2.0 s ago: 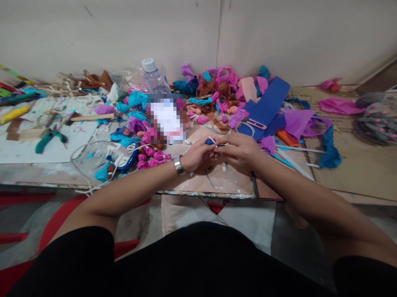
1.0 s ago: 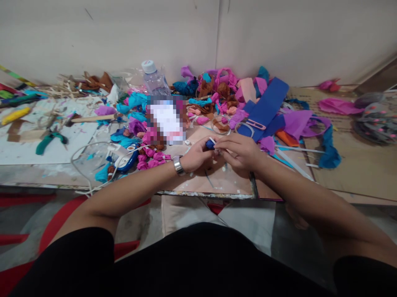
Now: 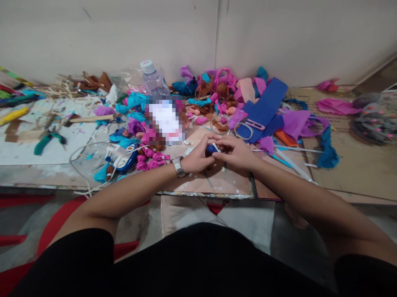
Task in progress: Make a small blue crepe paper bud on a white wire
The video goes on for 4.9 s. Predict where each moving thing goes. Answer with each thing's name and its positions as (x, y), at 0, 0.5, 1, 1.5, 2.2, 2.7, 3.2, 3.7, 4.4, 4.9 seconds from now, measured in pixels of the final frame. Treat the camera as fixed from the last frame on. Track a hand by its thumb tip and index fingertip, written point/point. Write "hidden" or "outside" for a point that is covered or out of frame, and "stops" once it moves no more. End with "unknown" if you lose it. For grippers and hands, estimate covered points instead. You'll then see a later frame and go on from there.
blue crepe paper bud on white wire: (212, 148) (218, 143) (219, 141) (219, 138) (218, 137) (215, 137) (215, 140) (216, 138) (217, 141) (215, 144)
left hand: (218, 161)/(219, 141) (221, 156)/(217, 140) (218, 150)/(212, 146) (217, 146)/(214, 142) (216, 144)/(213, 138) (212, 149)/(217, 129) (212, 149)/(217, 134) (213, 145)/(214, 133) (213, 140)/(211, 136) (213, 142)/(207, 140)
right hand: (212, 155)/(211, 148) (215, 149)/(216, 143) (215, 146)/(221, 138) (217, 141)/(226, 141) (218, 142)/(223, 142) (218, 142)/(224, 141) (219, 143)/(223, 143) (218, 144)/(223, 144) (216, 147)/(222, 147) (215, 149)/(221, 150)

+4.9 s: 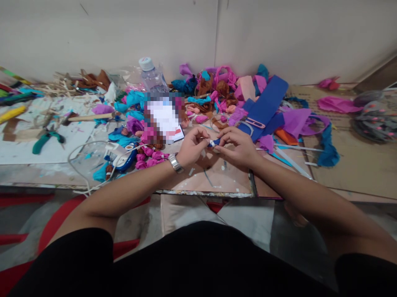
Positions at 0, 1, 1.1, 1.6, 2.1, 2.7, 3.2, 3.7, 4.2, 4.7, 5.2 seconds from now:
blue crepe paper bud on white wire: (215, 143) (216, 142) (216, 141) (217, 141) (217, 141) (222, 146) (224, 148) (222, 148) (220, 143) stops
left hand: (213, 140)/(207, 139) (211, 141)/(209, 140) (210, 140)/(212, 140) (216, 143)/(216, 136) (216, 142)/(215, 135) (217, 145)/(218, 137) (220, 149)/(220, 141) (219, 148)/(219, 139) (215, 144)/(216, 135) stops
right hand: (215, 148)/(221, 149) (216, 147)/(221, 148) (217, 146)/(221, 147) (217, 145)/(221, 145) (217, 147)/(219, 149) (214, 151)/(219, 136) (214, 150)/(216, 135) (213, 150)/(214, 137) (214, 148)/(219, 140) (216, 146)/(216, 142) (217, 147)/(218, 136)

